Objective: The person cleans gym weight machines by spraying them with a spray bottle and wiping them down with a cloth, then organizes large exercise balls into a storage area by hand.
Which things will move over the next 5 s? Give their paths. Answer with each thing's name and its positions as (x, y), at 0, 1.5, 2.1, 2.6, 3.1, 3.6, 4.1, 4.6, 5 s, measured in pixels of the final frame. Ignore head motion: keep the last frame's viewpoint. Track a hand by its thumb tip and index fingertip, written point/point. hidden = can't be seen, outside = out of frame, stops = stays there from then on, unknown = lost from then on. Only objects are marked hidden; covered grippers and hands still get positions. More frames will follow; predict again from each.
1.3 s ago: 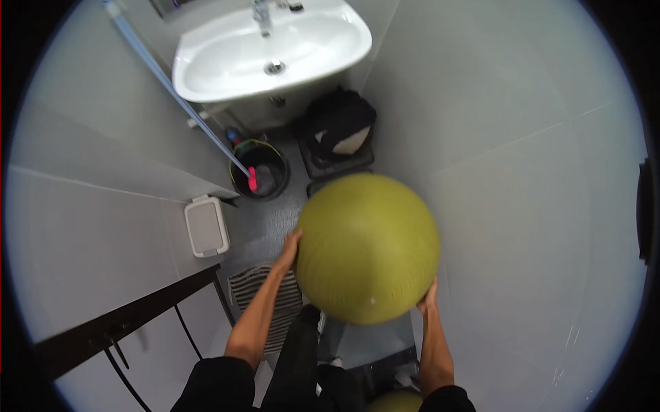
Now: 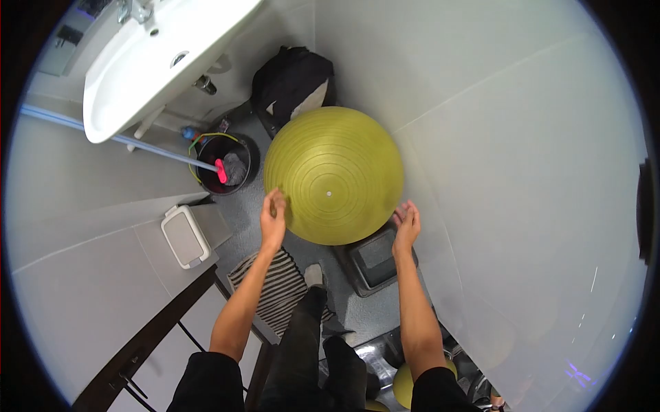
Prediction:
left hand: (282, 200)/(273, 187) outside outside outside outside outside outside outside outside
right hand: (412, 207)/(409, 202) outside outside outside outside outside outside outside outside

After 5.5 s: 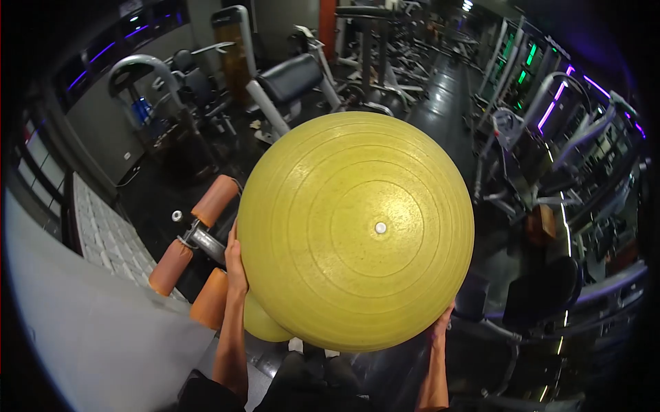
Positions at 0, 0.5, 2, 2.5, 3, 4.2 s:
yellow-green exercise ball: (355, 232) (237, 267) outside outside outside outside
left hand: (239, 238)/(244, 221) (154, 358)/(158, 334) outside outside outside outside
right hand: (454, 299)/(443, 282) (385, 253)/(364, 241) (134, 384)/(135, 383) (154, 408)/(161, 410) (164, 380)/(172, 387) (170, 384)/(179, 385)

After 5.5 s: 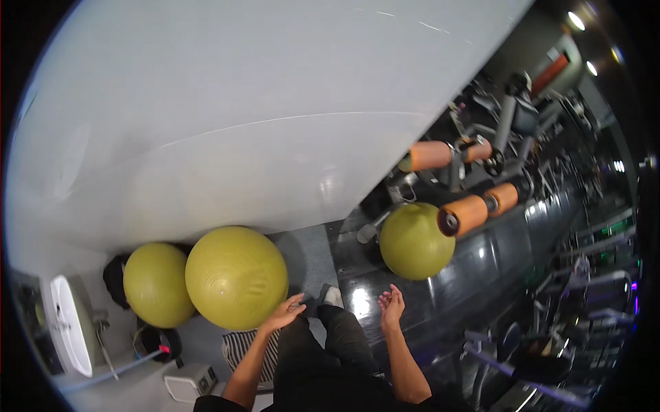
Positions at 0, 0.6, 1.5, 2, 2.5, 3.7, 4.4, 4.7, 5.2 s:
yellow-green exercise ball: (417, 241) (417, 241) (418, 250) (414, 284) (409, 302) (485, 304) (499, 245) (451, 228) (352, 243)
left hand: (303, 307)/(301, 293) (396, 276)/(395, 270) (420, 249)/(416, 243) (426, 254)/(422, 246) (429, 266)/(419, 261) (486, 252)/(484, 254) unknown
right hand: (394, 291)/(390, 285) (433, 294)/(432, 290) (432, 274)/(439, 262) (443, 315)/(437, 322) (442, 327)/(433, 337) (516, 354)/(511, 347) (557, 357)/(560, 332) (557, 345)/(563, 304) (521, 296)/(505, 261)

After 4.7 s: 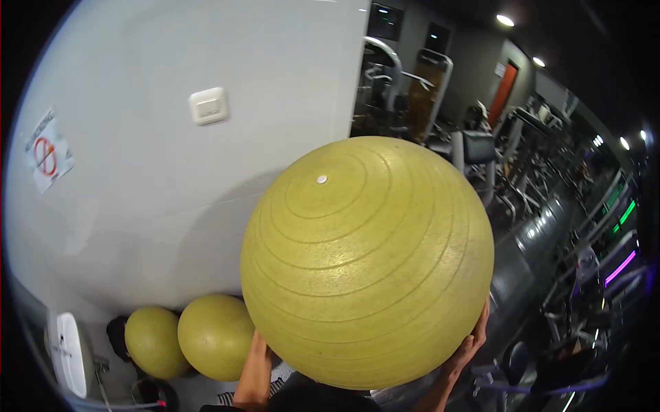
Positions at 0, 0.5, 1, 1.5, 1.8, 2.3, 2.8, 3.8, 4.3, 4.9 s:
yellow-green exercise ball: (367, 262) (286, 292) (240, 331) (148, 347) (128, 330) (144, 326) stops
right hand: (473, 334)/(483, 292) (408, 294)/(395, 270) (308, 293)/(299, 281) (155, 297)/(155, 296) (134, 284)/(135, 288) (153, 285)/(156, 287) (151, 287)/(159, 284) (146, 301)/(152, 286) (145, 301)/(153, 287) (151, 295)/(154, 285)

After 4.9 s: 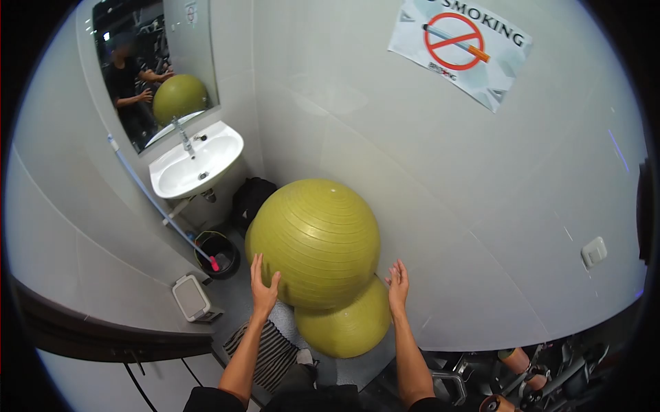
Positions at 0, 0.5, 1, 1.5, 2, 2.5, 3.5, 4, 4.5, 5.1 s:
left hand: (277, 273)/(261, 254) (401, 347)/(414, 336) (485, 409)/(488, 409) outside outside outside (561, 399)/(561, 400) (571, 373)/(572, 373) (581, 343)/(581, 343) (589, 322)/(589, 324)
right hand: (395, 269)/(400, 260) (487, 371)/(485, 364) outside outside unknown

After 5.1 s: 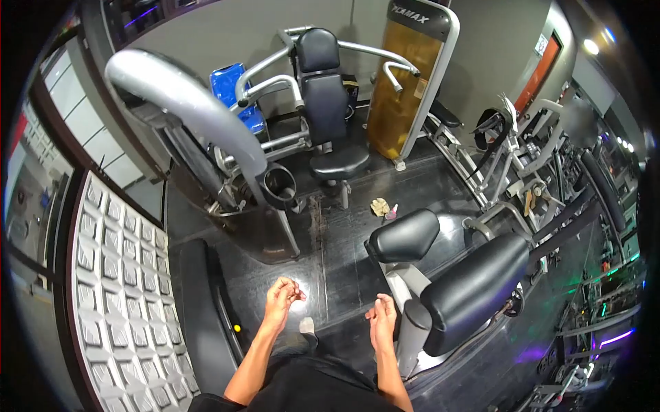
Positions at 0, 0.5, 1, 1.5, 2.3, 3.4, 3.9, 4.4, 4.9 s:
left hand: (293, 285)/(294, 290) (336, 189)/(339, 192) (358, 140)/(362, 142) (380, 125)/(382, 127) (386, 104)/(383, 106) (430, 156)/(425, 158) (437, 180)/(433, 181) (405, 205)/(402, 206) (391, 218)/(389, 218)
right hand: (378, 301)/(378, 296) (403, 216)/(405, 213) (426, 190)/(429, 189) (430, 155)/(431, 156) (430, 116)/(432, 115) (414, 124)/(412, 125) (416, 160)/(414, 162) (397, 205)/(390, 207) (398, 211)/(393, 212)

